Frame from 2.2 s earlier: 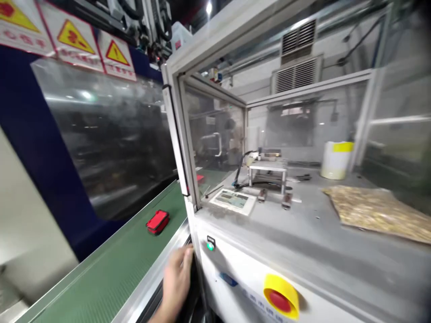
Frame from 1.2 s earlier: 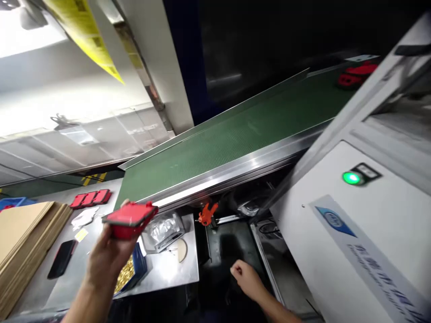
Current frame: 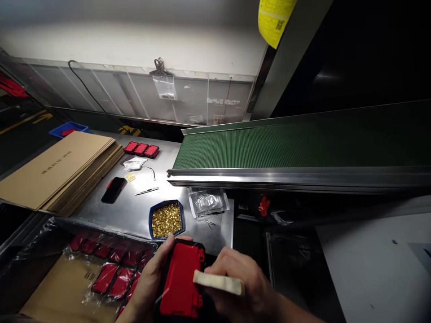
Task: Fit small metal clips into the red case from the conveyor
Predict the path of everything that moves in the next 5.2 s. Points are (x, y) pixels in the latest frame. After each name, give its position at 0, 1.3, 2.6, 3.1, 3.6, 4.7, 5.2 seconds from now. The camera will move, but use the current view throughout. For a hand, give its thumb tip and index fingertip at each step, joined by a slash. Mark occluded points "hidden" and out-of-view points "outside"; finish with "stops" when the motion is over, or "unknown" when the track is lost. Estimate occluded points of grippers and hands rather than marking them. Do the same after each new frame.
red and black plastic case: (182, 280) (186, 275) hidden hidden (171, 267) (186, 258) (201, 257)
beige half-round flat tool: hidden (228, 254) hidden (221, 234) stops
small metal nail clipper: (210, 223) (210, 223) (210, 223) (202, 230) (192, 221) (199, 226) (212, 216)
left hand: (177, 235)/(189, 237) (181, 235)/(201, 240) unknown
right hand: (205, 286)/(202, 279) (222, 277)/(218, 269) (215, 230)/(217, 223) (205, 233)/(203, 230) (194, 237)/(195, 223) (205, 222)/(199, 236) (218, 210)/(212, 224)

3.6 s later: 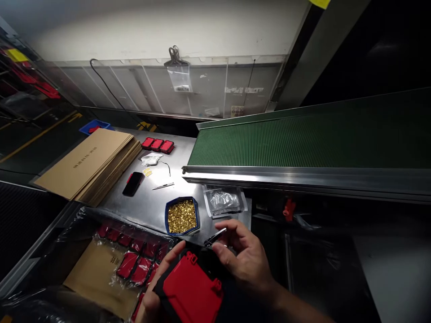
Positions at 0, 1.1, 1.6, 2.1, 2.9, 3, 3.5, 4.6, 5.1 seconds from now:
red and black plastic case: (191, 289) (206, 279) (218, 275) (222, 280) (221, 288) (221, 289) (213, 287) (218, 305) hidden
small metal nail clipper: (215, 238) (229, 244) (264, 242) (274, 252) hidden hidden hidden hidden (251, 254)
left hand: (149, 293)/(184, 248) (204, 317)/(183, 254) unknown
right hand: (214, 246)/(214, 229) (226, 230)/(218, 243) (241, 218)/(232, 231) (241, 221)/(232, 227) outside/(277, 288) outside/(274, 294) unknown

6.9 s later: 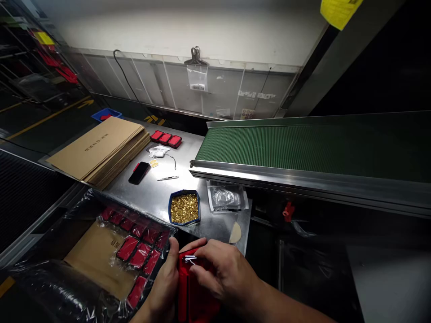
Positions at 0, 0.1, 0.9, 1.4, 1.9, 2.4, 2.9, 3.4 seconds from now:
red and black plastic case: (195, 289) (196, 290) (196, 283) (199, 283) (202, 284) (205, 285) (206, 282) (215, 270)
small metal nail clipper: (192, 259) (193, 261) (197, 263) (200, 258) (194, 258) (197, 258) (207, 249) (230, 225)
left hand: (177, 237)/(201, 236) (180, 238)/(204, 239) (173, 240)/(198, 235) (173, 240)/(197, 234) (181, 235)/(208, 233) (188, 233)/(219, 248) (187, 232)/(213, 245) unknown
right hand: (196, 270)/(190, 266) (197, 272)/(189, 267) (196, 271)/(194, 275) (201, 264)/(200, 270) (199, 269)/(197, 260) (204, 265)/(198, 253) (213, 262)/(206, 249) (238, 223)/(226, 237)

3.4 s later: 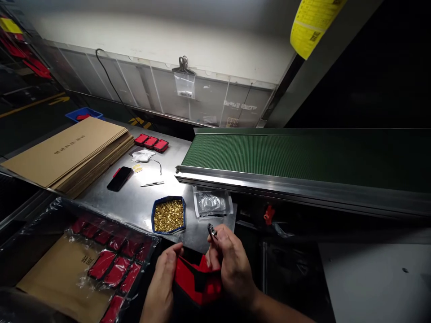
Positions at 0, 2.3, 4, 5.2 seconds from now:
red and black plastic case: (197, 280) (210, 264) (186, 295) hidden
small metal nail clipper: (213, 232) (226, 215) (217, 262) (198, 237)
right hand: (220, 229)/(209, 244) (234, 214)/(222, 229) (205, 301)/(196, 253) (200, 241)/(199, 236)

